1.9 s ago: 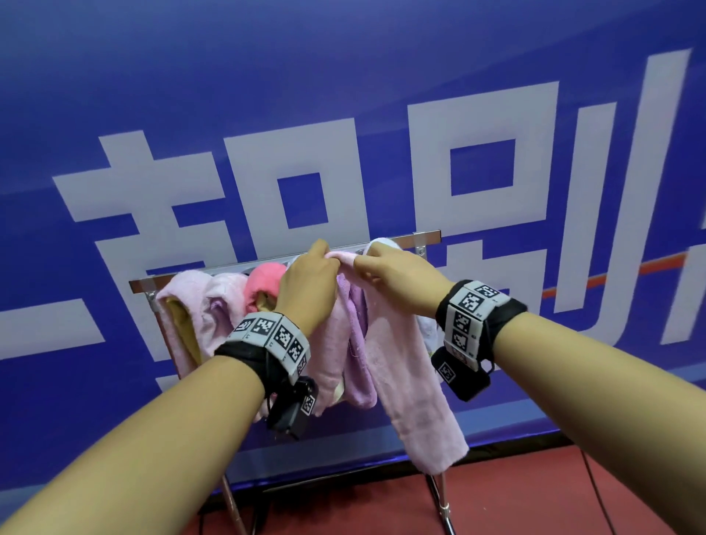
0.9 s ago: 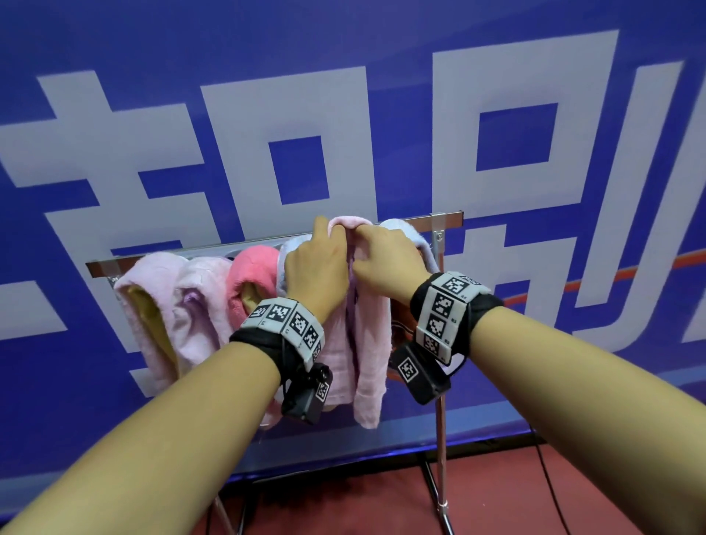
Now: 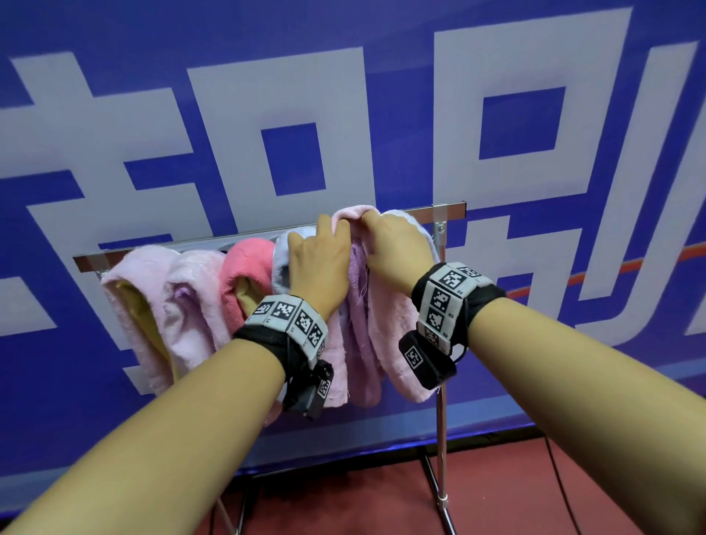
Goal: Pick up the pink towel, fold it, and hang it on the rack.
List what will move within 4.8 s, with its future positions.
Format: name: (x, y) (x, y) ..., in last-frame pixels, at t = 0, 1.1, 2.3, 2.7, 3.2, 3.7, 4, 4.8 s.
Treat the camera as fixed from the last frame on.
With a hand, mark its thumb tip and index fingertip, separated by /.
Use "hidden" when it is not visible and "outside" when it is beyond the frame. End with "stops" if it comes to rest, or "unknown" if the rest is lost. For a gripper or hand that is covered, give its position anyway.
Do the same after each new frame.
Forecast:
light pink towel: (386, 307) (381, 311) (384, 321) (383, 320) (387, 320) (386, 314) (388, 323) (348, 310)
left hand: (331, 258)/(342, 231) (329, 260)/(334, 253) (354, 244)/(364, 244) (367, 254)/(372, 249) (368, 252)/(369, 249) (371, 259)/(367, 252) (368, 258)/(371, 245) (326, 241)/(348, 233)
right hand: (374, 240)/(365, 219) (364, 242)/(363, 233) (377, 267)/(373, 260) (373, 255)/(371, 245) (379, 263)/(385, 267) (408, 268)/(408, 271) (389, 276)/(394, 280) (381, 292)/(371, 283)

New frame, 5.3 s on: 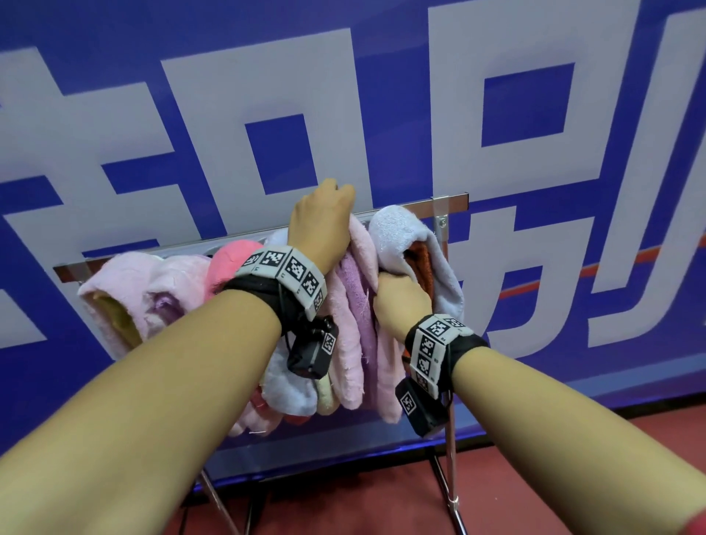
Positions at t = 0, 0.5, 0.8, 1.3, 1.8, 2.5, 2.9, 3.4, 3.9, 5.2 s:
light pink towel: (344, 309) (338, 317) (346, 329) (346, 338) (382, 328) (359, 318) (361, 316) (359, 315) (373, 304) (362, 318)
left hand: (326, 215)/(340, 212) (321, 240)/(330, 232) (327, 263)/(330, 237) (340, 315)/(323, 333) (363, 304)/(368, 301) (320, 243)/(329, 245) (319, 252)/(332, 243) (329, 241)/(327, 243) (322, 220)/(324, 215) (314, 284)/(328, 254)
right hand: (386, 294)/(377, 291) (372, 322)/(371, 314) (366, 304)/(392, 307) (352, 279)/(357, 277) (351, 267)/(342, 245) (358, 241)/(345, 243) (359, 240)/(352, 234) (361, 246)/(358, 232) (373, 216)/(358, 217) (370, 270)/(362, 258)

